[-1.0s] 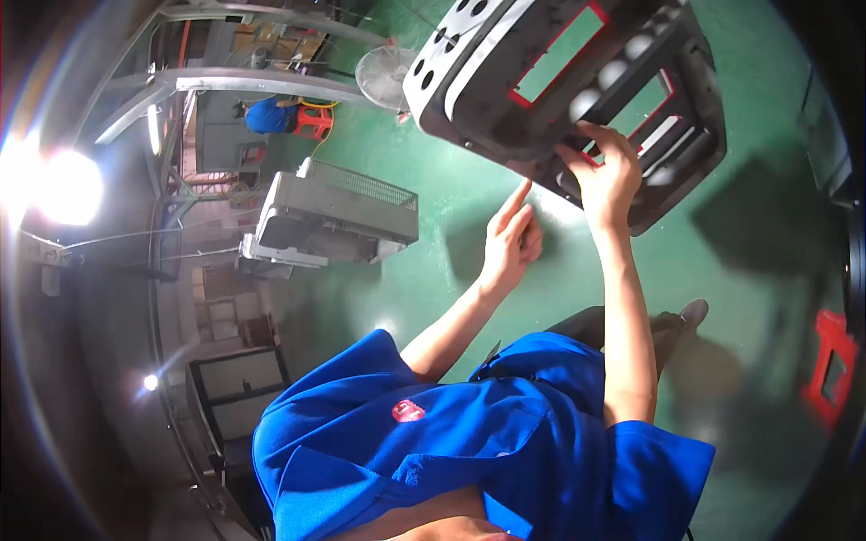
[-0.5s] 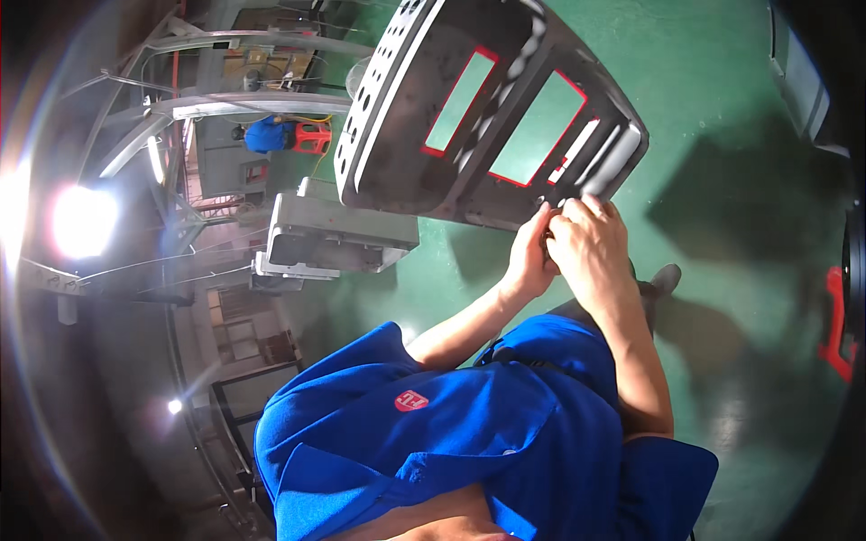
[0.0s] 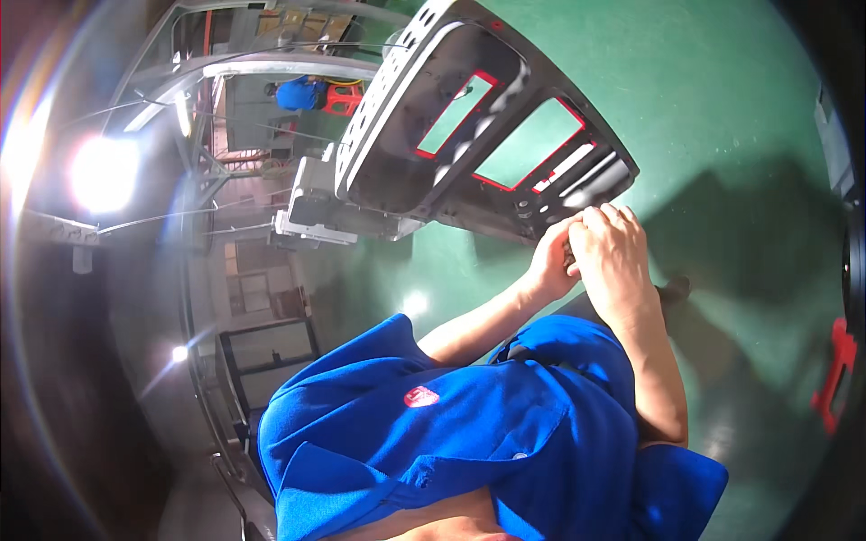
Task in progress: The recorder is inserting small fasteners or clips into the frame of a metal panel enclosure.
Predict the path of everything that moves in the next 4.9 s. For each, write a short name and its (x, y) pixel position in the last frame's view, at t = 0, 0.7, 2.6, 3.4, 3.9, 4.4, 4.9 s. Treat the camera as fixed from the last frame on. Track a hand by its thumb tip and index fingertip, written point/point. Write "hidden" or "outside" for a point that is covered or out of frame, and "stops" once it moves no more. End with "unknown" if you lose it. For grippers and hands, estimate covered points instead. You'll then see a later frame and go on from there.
gray metal panel enclosure with red-edged openings: (480, 133) (479, 107) (462, 115) (493, 137) (494, 136) (505, 105) (505, 105)
left hand: (565, 216)/(583, 221) (508, 72)/(524, 82) (478, 75)/(488, 70) (473, 81)/(482, 75) (469, 81)/(479, 76) (569, 126)/(579, 131) (653, 111)/(664, 122)
right hand: (578, 247)/(580, 230) (568, 36)/(576, 27) (525, 79)/(519, 71) (515, 103)/(529, 88) (511, 97)/(519, 81) (565, 147)/(566, 125) (691, 111)/(692, 111)

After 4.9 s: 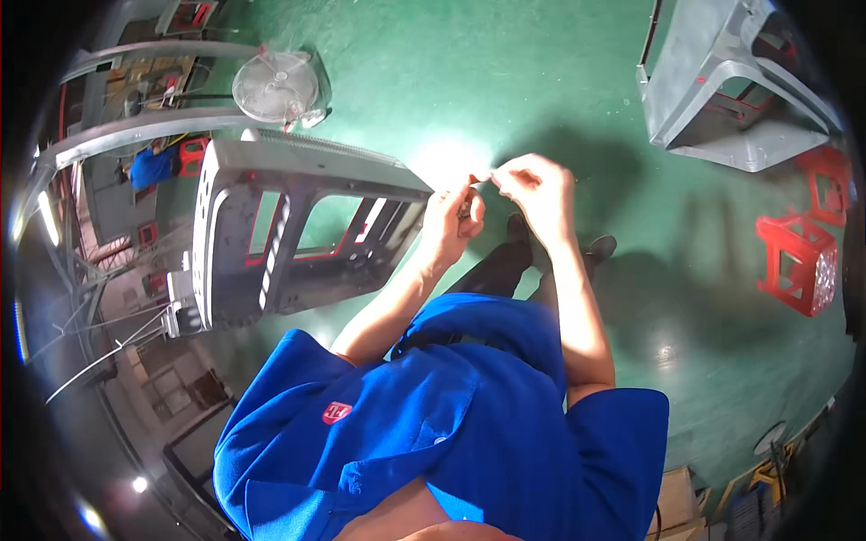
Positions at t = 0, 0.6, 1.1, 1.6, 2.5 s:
bunch of small fastener clips: (470, 196) (533, 177) (555, 176) (510, 186) (584, 144)
left hand: (465, 180)/(481, 186) (540, 160)/(541, 166) (562, 163)/(573, 161) (515, 181)/(528, 176) (591, 127)/(593, 143)
right hand: (514, 169)/(515, 167) (700, 89)/(698, 91) (681, 78)/(681, 84) (680, 82)/(682, 90) (607, 127)/(600, 131)

